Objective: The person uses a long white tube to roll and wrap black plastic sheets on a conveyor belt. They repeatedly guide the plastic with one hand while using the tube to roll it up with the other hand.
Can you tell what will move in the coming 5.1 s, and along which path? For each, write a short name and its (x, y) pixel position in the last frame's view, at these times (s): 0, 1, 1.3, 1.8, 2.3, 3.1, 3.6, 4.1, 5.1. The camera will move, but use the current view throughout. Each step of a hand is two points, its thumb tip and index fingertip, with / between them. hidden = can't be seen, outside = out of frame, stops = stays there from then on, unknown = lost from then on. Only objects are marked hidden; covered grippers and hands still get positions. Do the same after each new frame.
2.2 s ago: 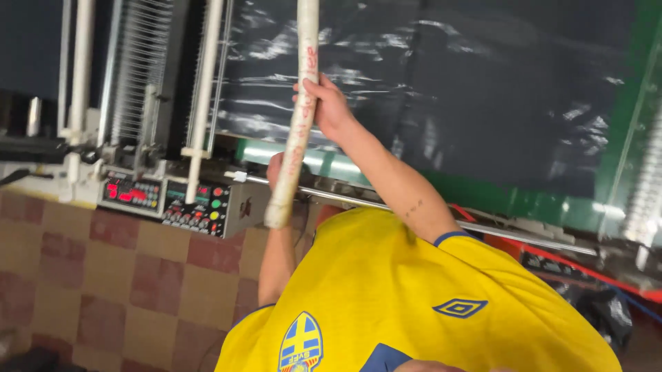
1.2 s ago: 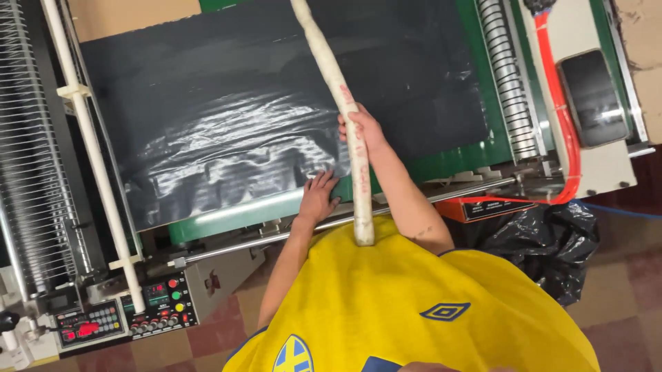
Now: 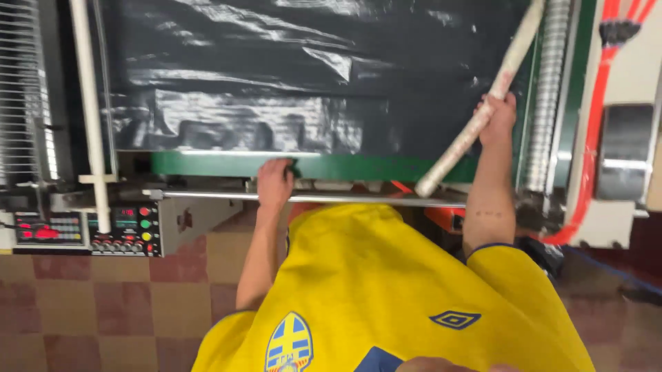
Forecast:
long white tube with red writing: (500, 88) (224, 100) (294, 70) (490, 87) (329, 72) (375, 70) (445, 75) (257, 81) (496, 85)
black plastic sheet: (316, 74) (316, 74) (321, 70) (304, 64) (304, 64) (316, 63) (307, 63) (308, 92) (304, 77)
left hand: (289, 174)/(291, 164) (274, 163)/(267, 152) (276, 176)/(276, 172) (300, 173)/(300, 153) (279, 180)/(278, 163) (281, 183)/(282, 173) (316, 179)/(318, 155) (278, 178)/(271, 162) (314, 176)/(311, 153)
right hand: (481, 98)/(492, 89) (218, 92)/(213, 77) (296, 67)/(294, 59) (483, 90)/(490, 85) (327, 73)/(331, 53) (373, 75)/(375, 66) (435, 80)/(447, 66) (261, 71)/(255, 59) (488, 88)/(503, 78)

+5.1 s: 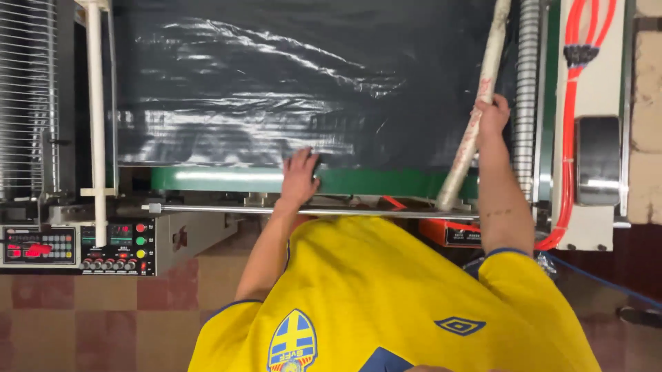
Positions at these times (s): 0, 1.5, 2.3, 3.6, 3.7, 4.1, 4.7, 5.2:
long white tube with red writing: (484, 95) (478, 105) (285, 96) (442, 94) (404, 92) (232, 113) (398, 96) (485, 100)
black plastic sheet: (310, 81) (327, 89) (327, 89) (332, 84) (332, 84) (319, 96) (339, 90) (331, 81)
left hand: (316, 179)/(314, 156) (306, 175)/(305, 164) (243, 183)/(241, 172) (336, 187)/(336, 167) (328, 186)/(329, 169) (242, 193)/(243, 182) (275, 186)/(275, 178) (331, 187)/(329, 169)
right hand: (477, 98)/(490, 89) (468, 105)/(475, 101) (285, 88)/(286, 84) (432, 92)/(452, 83) (394, 90)/(412, 77) (221, 104)/(229, 91) (384, 94)/(399, 87) (475, 97)/(492, 94)

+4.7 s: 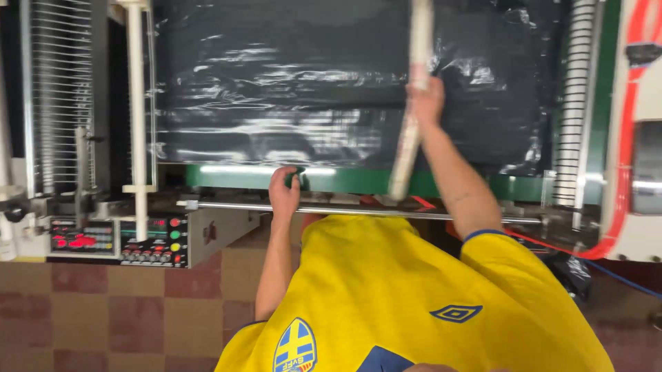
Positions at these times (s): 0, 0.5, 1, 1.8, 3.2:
long white tube with red writing: (417, 88) (506, 91) (320, 85) (469, 82) (266, 84)
left hand: (294, 177)/(295, 169) (348, 179)/(347, 161) (272, 187)/(270, 175) (293, 184)/(291, 177) (281, 182)/(276, 173)
right hand: (402, 87)/(417, 79) (496, 88)/(513, 85) (311, 74)/(321, 65) (456, 78)/(471, 70) (257, 74)/(260, 63)

